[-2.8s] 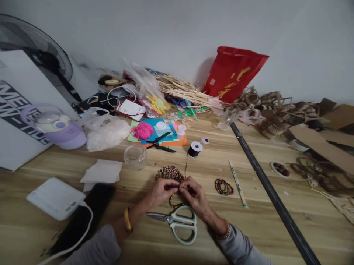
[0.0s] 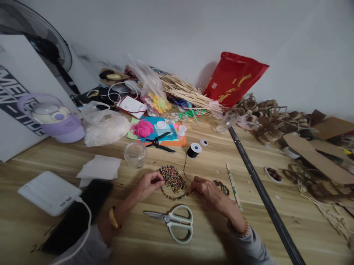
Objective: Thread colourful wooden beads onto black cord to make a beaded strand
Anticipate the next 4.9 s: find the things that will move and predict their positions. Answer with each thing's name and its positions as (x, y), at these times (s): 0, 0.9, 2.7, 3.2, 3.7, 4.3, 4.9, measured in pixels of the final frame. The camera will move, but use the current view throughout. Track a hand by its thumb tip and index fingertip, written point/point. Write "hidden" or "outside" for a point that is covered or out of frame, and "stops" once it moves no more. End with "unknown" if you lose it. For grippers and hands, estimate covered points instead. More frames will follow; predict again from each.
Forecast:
right hand: (195, 190)/(192, 195) (194, 193)/(192, 196) (196, 195)/(195, 200) (197, 197)/(194, 199) (195, 196)/(191, 200) (191, 195)/(188, 200) (192, 197)/(191, 200)

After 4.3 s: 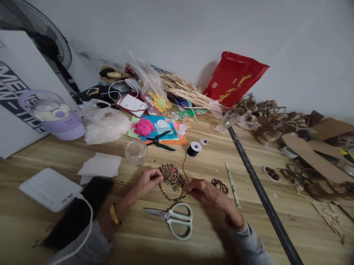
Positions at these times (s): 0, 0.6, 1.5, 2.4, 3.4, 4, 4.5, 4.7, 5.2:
colourful beaded strand on black cord: (172, 199) (171, 197) (168, 203) (165, 209) (164, 209) (164, 207) (165, 204) stops
left hand: (164, 178)/(162, 181) (164, 177)/(160, 179) (167, 182)/(165, 185) (172, 190)/(172, 195) (173, 189)/(170, 194) (175, 187)/(170, 191) (175, 186)/(171, 190) (175, 186)/(170, 190) (172, 189)/(168, 186)
right hand: (191, 193)/(188, 197) (192, 195)/(191, 197) (184, 195)/(185, 199) (176, 190)/(175, 193) (179, 183)/(180, 184) (174, 187)/(173, 189) (176, 186)/(175, 188) (175, 188)/(172, 191) (172, 193)/(169, 195)

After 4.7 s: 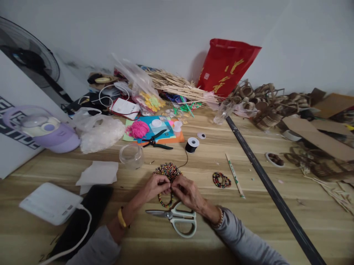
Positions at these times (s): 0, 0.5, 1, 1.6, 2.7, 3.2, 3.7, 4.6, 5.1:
colourful beaded strand on black cord: (165, 205) (164, 202) (165, 201) (166, 202) (169, 197) (170, 195) (169, 196) (170, 199) (170, 201)
right hand: (173, 187)/(172, 191) (171, 193)/(169, 195) (173, 187)/(171, 185) (169, 191)/(172, 189) (174, 181)/(176, 183) (176, 180)/(176, 182) (176, 180)/(177, 183) (175, 182)/(176, 185) (176, 187)/(172, 188)

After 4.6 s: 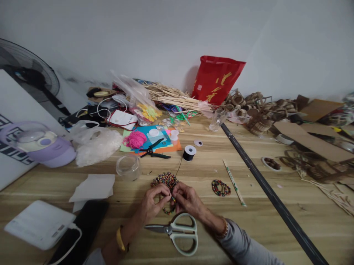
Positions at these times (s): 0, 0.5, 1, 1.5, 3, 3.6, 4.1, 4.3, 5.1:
colourful beaded strand on black cord: (168, 212) (169, 214) (169, 215) (169, 214) (167, 212) (163, 211) (161, 217) stops
right hand: (173, 193)/(174, 196) (174, 198)/(171, 200) (174, 200)/(171, 204) (174, 200)/(174, 204) (174, 201)/(172, 203) (173, 199)/(171, 203) (174, 195)/(172, 200) (175, 192)/(172, 195) (172, 197)/(169, 200)

